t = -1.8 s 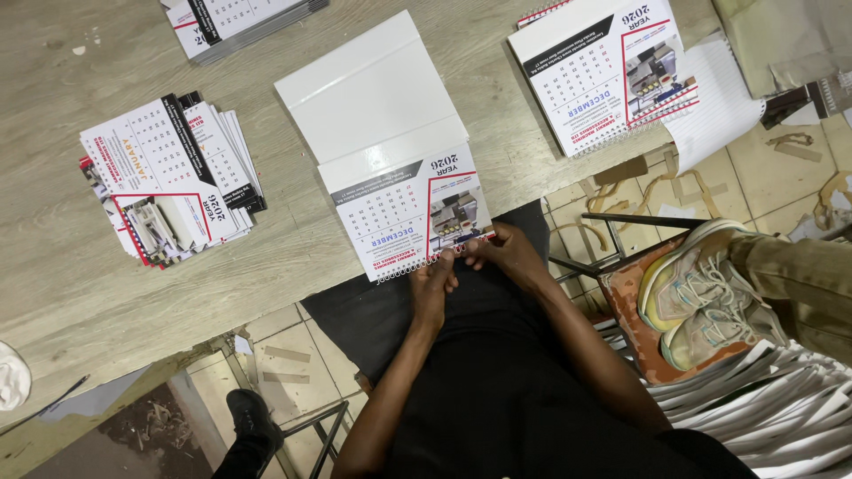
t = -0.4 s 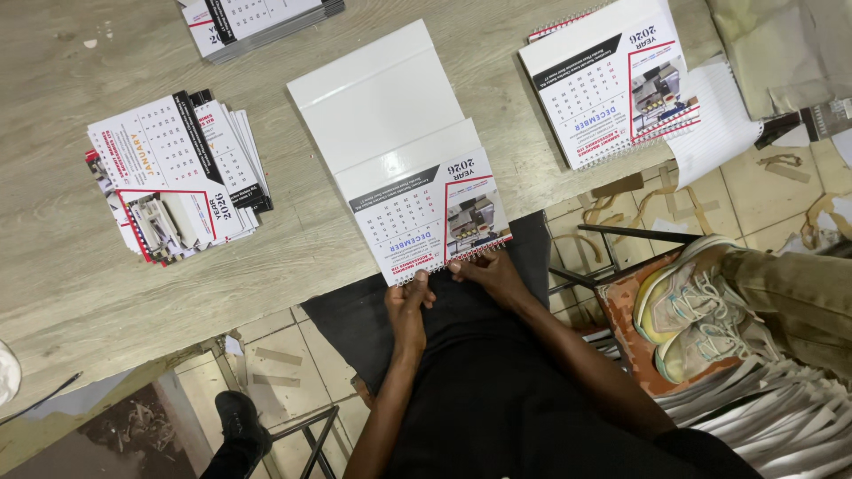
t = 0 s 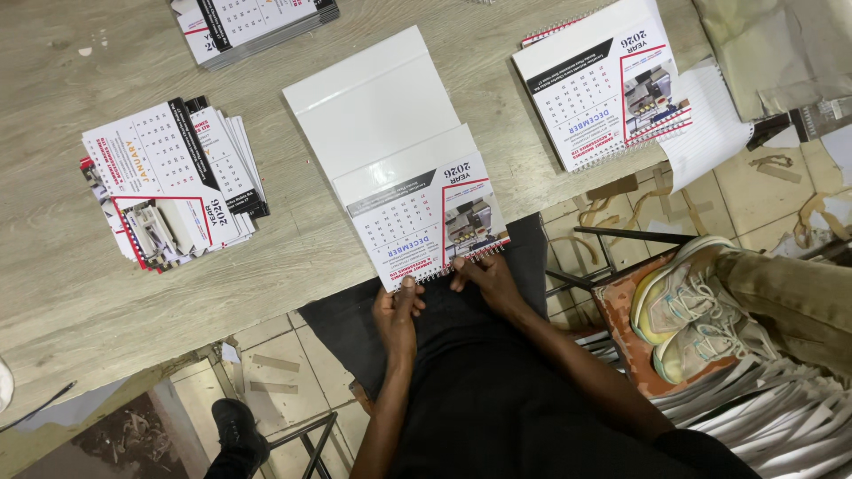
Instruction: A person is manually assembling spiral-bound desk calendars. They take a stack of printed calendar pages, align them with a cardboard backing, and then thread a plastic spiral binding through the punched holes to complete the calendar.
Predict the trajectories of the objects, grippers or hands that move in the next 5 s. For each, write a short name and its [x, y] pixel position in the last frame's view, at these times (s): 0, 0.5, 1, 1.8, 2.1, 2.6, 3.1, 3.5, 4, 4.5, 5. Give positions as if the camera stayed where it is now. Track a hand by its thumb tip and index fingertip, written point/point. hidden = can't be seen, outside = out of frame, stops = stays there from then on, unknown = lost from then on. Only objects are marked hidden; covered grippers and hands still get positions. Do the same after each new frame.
spiral-bound desk calendar: [423, 210] [432, 210] [520, 213] [604, 75] stops
white cardboard backing: [373, 106] [373, 106] [373, 106] [373, 106] [373, 106] [369, 136] [385, 163] stops
set of printed calendar pages: [157, 184] [157, 184] [157, 184] [157, 184] [157, 184] [157, 184] [157, 184] [160, 187] [154, 187] [126, 175] [346, 240]
left hand: [409, 277]/[413, 283] [412, 279]/[417, 289] [435, 286]/[445, 285] [364, 268]/[374, 265] [367, 268]/[376, 260] [271, 267]/[268, 258] [236, 250]/[205, 226] [230, 248]/[208, 225] [220, 244]/[207, 224] [134, 272]/[133, 248] [237, 294]/[259, 275]
right hand: [454, 261]/[454, 274] [457, 265]/[461, 263] [588, 198]/[584, 183] unknown

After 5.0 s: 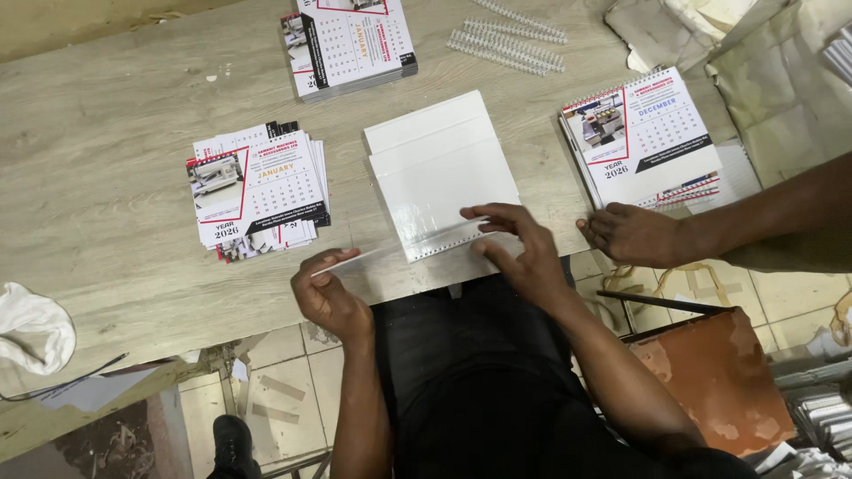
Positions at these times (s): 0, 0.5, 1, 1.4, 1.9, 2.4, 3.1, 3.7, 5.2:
white cardboard backing: [445, 186] [445, 186] [445, 186] [448, 194] [472, 175] [459, 172] [450, 194] [444, 198] [439, 207]
set of printed calendar pages: [406, 245] [445, 214] [453, 196] [460, 202] [470, 188] [457, 182] [450, 209] [446, 210] [444, 217]
clear plastic spiral binding: hidden hidden hidden hidden hidden hidden hidden [486, 92] [467, 252]
left hand: [312, 275]/[328, 265] [406, 225]/[400, 214] [392, 217]/[381, 212] [406, 221]/[392, 211] [415, 204]/[404, 185] [423, 199]/[412, 189] [418, 247]/[418, 249] [405, 248]/[412, 250] [405, 277]/[414, 268]
right hand: [468, 251]/[477, 205] [484, 215]/[486, 202] [505, 206]/[511, 189] [515, 198]/[519, 179] [518, 188]/[527, 161] [488, 189]/[488, 169] [503, 191]/[506, 183] [502, 109]/[506, 100] [431, 270]/[420, 263]

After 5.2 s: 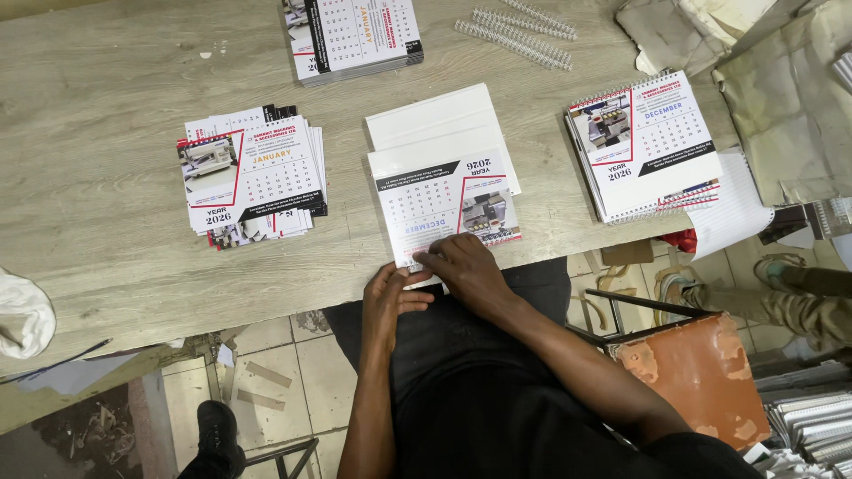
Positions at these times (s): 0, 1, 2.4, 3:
white cardboard backing: [443, 202] [448, 207] [437, 236] [442, 238]
set of printed calendar pages: [447, 213] [451, 218] [441, 249] [445, 252]
clear plastic spiral binding: [469, 249] [474, 258] [454, 294] [458, 296]
left hand: [404, 272]/[413, 263] [424, 275]/[425, 285] [422, 294]/[430, 311] [461, 290]/[466, 310]
right hand: [431, 266]/[420, 258] [444, 271]/[447, 280] [453, 291]/[450, 302] [491, 287]/[491, 293]

